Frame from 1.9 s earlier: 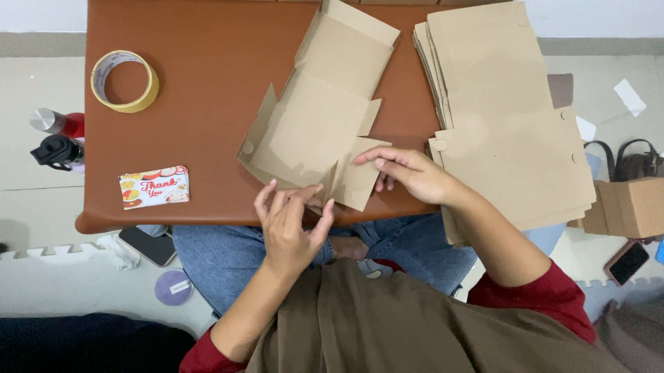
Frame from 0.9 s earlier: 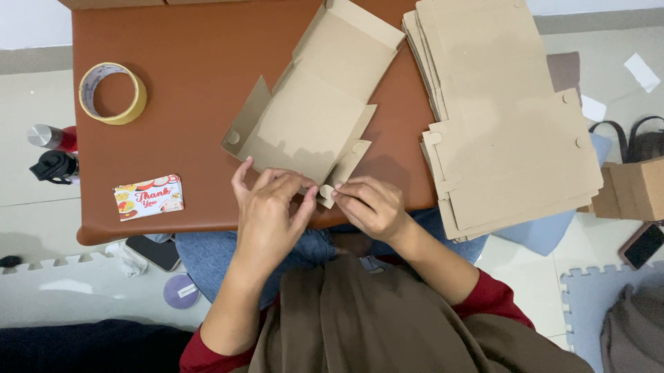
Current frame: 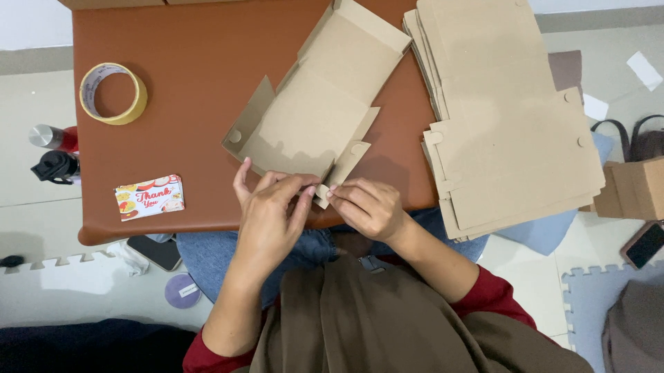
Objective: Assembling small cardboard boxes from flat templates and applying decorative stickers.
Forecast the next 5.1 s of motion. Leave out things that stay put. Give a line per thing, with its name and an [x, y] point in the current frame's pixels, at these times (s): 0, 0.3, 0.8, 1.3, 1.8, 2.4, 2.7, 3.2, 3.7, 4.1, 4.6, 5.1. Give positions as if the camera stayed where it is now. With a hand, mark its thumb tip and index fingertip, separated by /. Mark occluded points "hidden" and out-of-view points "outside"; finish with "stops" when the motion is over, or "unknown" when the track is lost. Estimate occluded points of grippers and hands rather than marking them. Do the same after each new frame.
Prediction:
folded cardboard box: [316, 108] [317, 108] [319, 105] [317, 119] [314, 125] [305, 138] [304, 135] [298, 133] [296, 135] [298, 133] [295, 131] [292, 123]
left hand: [311, 189]/[319, 185] [309, 189]/[318, 186] [325, 204]/[323, 192] [273, 208]/[274, 200] [282, 201]/[295, 197] [287, 206]/[291, 201] [296, 204]/[301, 210] [296, 196]/[298, 209] [293, 196]/[295, 204] [301, 199]/[296, 199] [291, 191]/[286, 190] [279, 197]/[284, 188]
right hand: [328, 193]/[334, 201] [327, 191]/[335, 203] [323, 186]/[336, 191] [345, 172]/[350, 175] [348, 161]/[348, 162] [341, 174]/[341, 174] [313, 181]/[317, 184] [303, 182]/[304, 185] [303, 181]/[301, 189] [308, 182]/[309, 187] [302, 173]/[298, 181] [311, 172]/[313, 176]

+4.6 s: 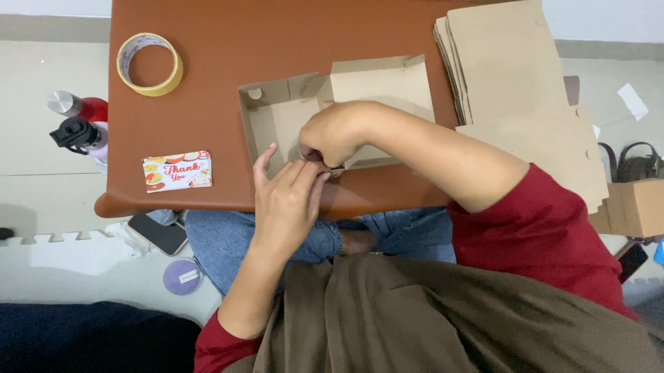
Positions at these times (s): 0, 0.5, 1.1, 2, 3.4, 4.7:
folded cardboard box: [334, 116] [337, 106] [346, 98] [352, 116] stops
left hand: [326, 173]/[322, 172] [320, 176]/[326, 167] [362, 198]/[375, 189] [367, 161]/[363, 161] [371, 173]/[375, 158] [366, 172]/[368, 160]
right hand: [335, 159]/[327, 166] [347, 157]/[348, 161] [400, 118]/[383, 112] [383, 174]/[387, 182] [388, 167]/[389, 163] [382, 164]/[380, 170]

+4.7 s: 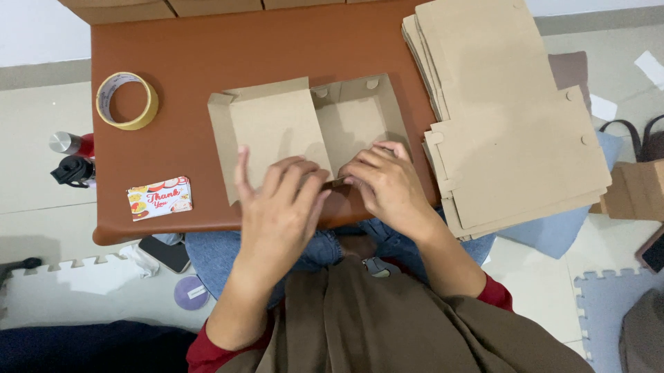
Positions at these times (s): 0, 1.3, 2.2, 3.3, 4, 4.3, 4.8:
folded cardboard box: [313, 135] [328, 131] [328, 131] [352, 140] [373, 133] stops
left hand: [325, 188]/[324, 176] [304, 208]/[300, 207] [306, 208]/[302, 213] [300, 205]/[303, 202] [376, 211]/[367, 218] [374, 210]/[368, 216] [379, 206]/[371, 215]
right hand: [348, 176]/[347, 182] [312, 213]/[314, 219] [309, 205]/[312, 213] [437, 188]/[418, 201] [397, 205]/[393, 205] [394, 205]/[388, 202] [395, 205]/[385, 206]

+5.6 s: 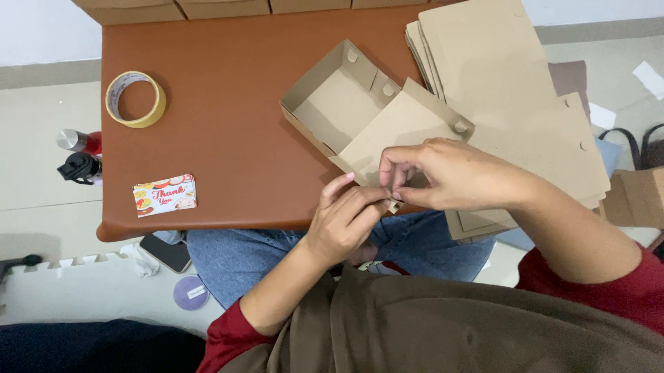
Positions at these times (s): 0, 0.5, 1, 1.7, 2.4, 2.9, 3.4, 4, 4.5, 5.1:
folded cardboard box: [376, 122] [363, 116] [358, 114] [324, 91] stops
Thank You sticker: [164, 195] [164, 195] [164, 195] [164, 195] [157, 197] [150, 197] [259, 156] [320, 137] stops
left hand: [386, 209]/[387, 209] [381, 189]/[376, 177] [306, 203]/[289, 167] [280, 179]/[281, 177] [154, 216]/[138, 185] [148, 219]/[128, 187] [243, 174]/[233, 131] [304, 146]/[311, 120] [300, 143]/[303, 124] [259, 73]/[262, 74]
right hand: [401, 193]/[391, 190] [385, 207]/[393, 192] [451, 132]/[437, 141] [359, 178]/[357, 176] [175, 215]/[161, 175] [173, 209]/[158, 176] [271, 179]/[274, 133] [331, 152]/[335, 132] [332, 136]/[339, 133] [379, 78]/[373, 71]

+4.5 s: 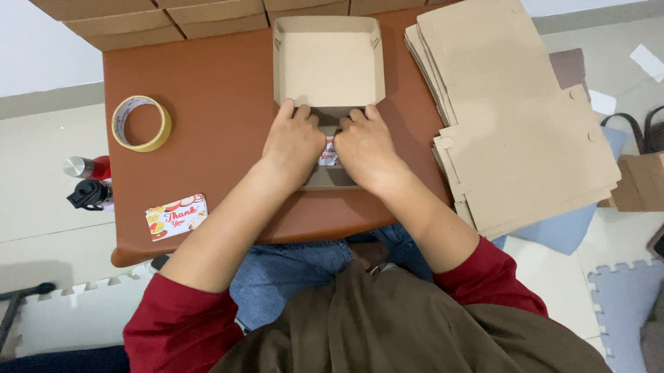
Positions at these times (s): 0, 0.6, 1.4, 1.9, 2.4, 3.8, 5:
folded cardboard box: [329, 106] [329, 105] [334, 149] [336, 154] [333, 154] [332, 151] outside
left hand: [309, 158]/[312, 140] [267, 95]/[269, 96] [279, 182]/[283, 156] [296, 204]/[297, 182] [293, 201]/[293, 184] [304, 196]/[284, 177] outside
right hand: [340, 149]/[347, 145] [386, 91]/[379, 83] [398, 176]/[380, 140] [393, 178]/[382, 161] [388, 180]/[380, 166] [384, 179]/[381, 164] outside

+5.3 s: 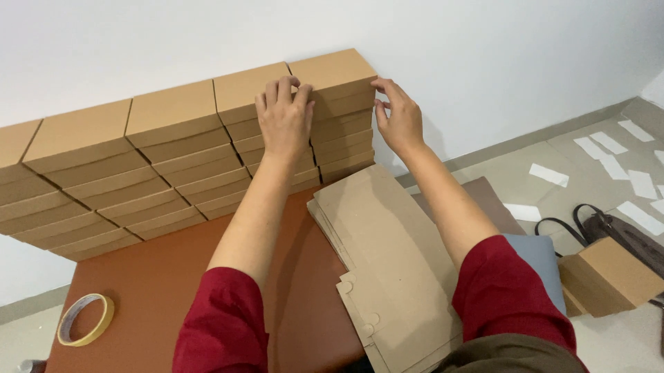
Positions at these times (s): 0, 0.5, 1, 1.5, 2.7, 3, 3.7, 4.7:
flat cardboard box template: [405, 247] [405, 247] [405, 247] [405, 247] [405, 247] [405, 247] [400, 244] [273, 323]
left hand: [308, 107]/[306, 92] [308, 103]/[303, 75] [276, 327]/[270, 300] [272, 349]/[270, 316] [357, 359]/[361, 343] [360, 366]/[365, 340] [361, 371]/[370, 353] outside
right hand: [379, 102]/[372, 85] [373, 116]/[367, 87] [317, 345]/[308, 307] [275, 352]/[272, 320] [377, 368]/[389, 343] [380, 369]/[389, 345] [432, 336]/[421, 323] outside

